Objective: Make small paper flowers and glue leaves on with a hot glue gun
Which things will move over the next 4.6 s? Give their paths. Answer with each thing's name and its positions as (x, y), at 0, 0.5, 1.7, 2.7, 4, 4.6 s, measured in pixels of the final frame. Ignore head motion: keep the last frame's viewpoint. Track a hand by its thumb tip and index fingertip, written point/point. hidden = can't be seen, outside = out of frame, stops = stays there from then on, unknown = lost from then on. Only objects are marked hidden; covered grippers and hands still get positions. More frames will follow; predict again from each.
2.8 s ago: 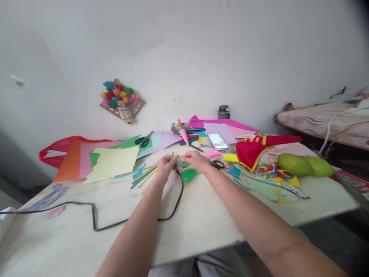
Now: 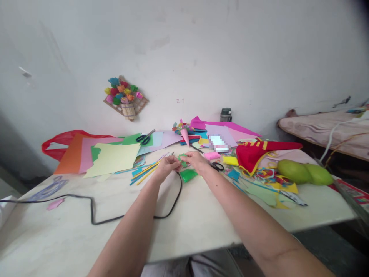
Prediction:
right hand: (180, 157)/(182, 159) (180, 158)/(184, 161) (181, 158)/(183, 159) (187, 150)/(188, 156) (182, 156)/(185, 160) (184, 157)/(184, 161)

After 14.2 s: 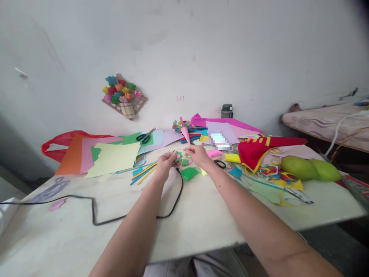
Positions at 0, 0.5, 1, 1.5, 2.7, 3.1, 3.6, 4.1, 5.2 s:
right hand: (185, 152)/(182, 151) (183, 155)/(181, 156) (185, 156)/(185, 159) (182, 157)/(184, 159) (185, 148)/(189, 158) (184, 153)/(185, 157) (182, 153)/(186, 157) (181, 154)/(186, 158) (183, 152)/(185, 155)

